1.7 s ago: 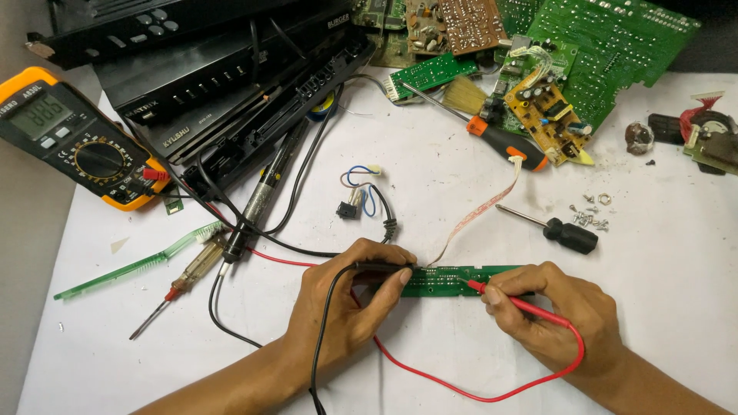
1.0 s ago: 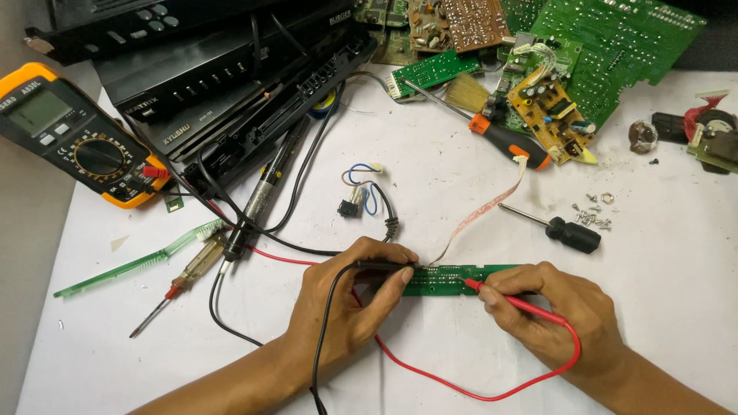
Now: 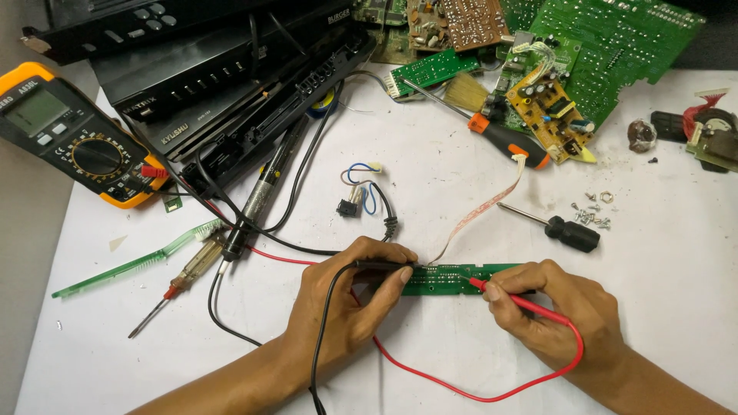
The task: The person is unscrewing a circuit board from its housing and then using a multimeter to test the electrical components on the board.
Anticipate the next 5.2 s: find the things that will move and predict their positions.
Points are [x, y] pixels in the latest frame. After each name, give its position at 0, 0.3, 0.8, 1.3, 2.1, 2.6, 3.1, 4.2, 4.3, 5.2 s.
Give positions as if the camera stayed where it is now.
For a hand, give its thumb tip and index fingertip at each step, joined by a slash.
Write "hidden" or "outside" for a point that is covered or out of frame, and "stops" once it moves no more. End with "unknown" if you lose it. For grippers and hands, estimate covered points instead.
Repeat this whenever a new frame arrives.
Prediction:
red multimeter probe: [514, 299] [517, 299] [516, 298] [516, 300] [516, 301] [518, 301] [515, 300] [524, 295] [538, 299] [567, 316]
right hand: [494, 284]/[504, 287] [494, 285]/[507, 288] [495, 285]/[504, 289] [498, 282]/[508, 291] [496, 283]/[509, 291] [497, 284]/[507, 290] [495, 284]/[507, 290] [500, 281]/[512, 282] [515, 281]/[526, 288] [541, 301]/[546, 305]

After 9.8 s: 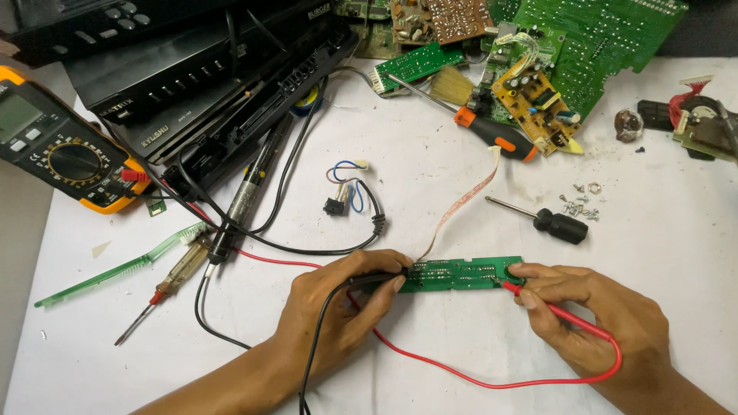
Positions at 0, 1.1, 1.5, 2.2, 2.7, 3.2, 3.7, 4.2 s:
right hand: [525, 296]/[528, 298] [529, 288]/[538, 299] [532, 288]/[537, 300] [529, 285]/[539, 290] stops

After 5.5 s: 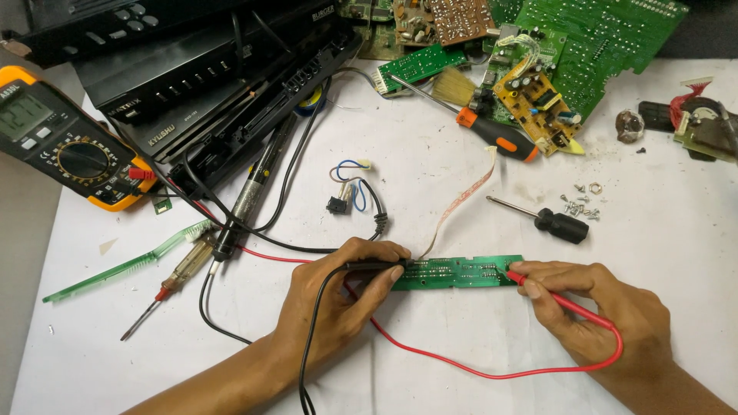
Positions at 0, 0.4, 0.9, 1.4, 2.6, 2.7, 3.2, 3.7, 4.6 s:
red multimeter probe: [553, 296] [553, 296] [539, 307] [515, 289] [510, 286] [510, 286] [505, 292] stops
right hand: [528, 282]/[539, 283] [527, 283]/[538, 286] [514, 298]/[518, 292] [493, 282]/[496, 281] [488, 282]/[492, 281] [488, 282]/[492, 279] [481, 294]/[488, 280] [483, 293]/[487, 282] [481, 299]/[480, 283]

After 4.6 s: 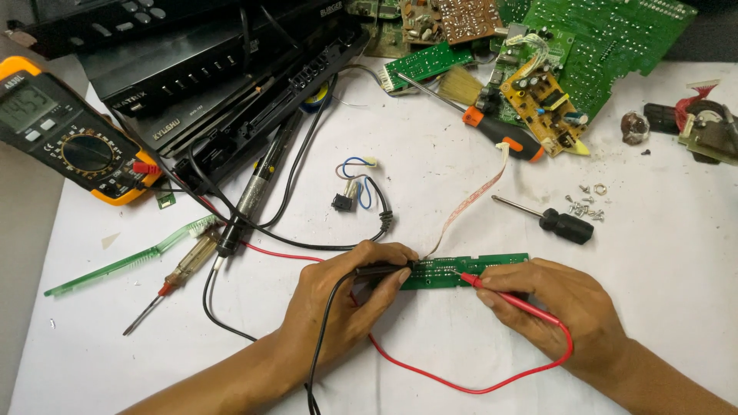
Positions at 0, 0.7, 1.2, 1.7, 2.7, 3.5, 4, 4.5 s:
red multimeter probe: [506, 296] [494, 295] [509, 295] [490, 303] [478, 306] [480, 304] [503, 294] [493, 287]
right hand: [485, 299]/[484, 283] [473, 299]/[473, 282] [488, 288]/[491, 285] [470, 306]/[472, 290] [455, 299]/[459, 295] [458, 297]/[465, 294] [480, 279]/[486, 280] [469, 281]/[475, 276]

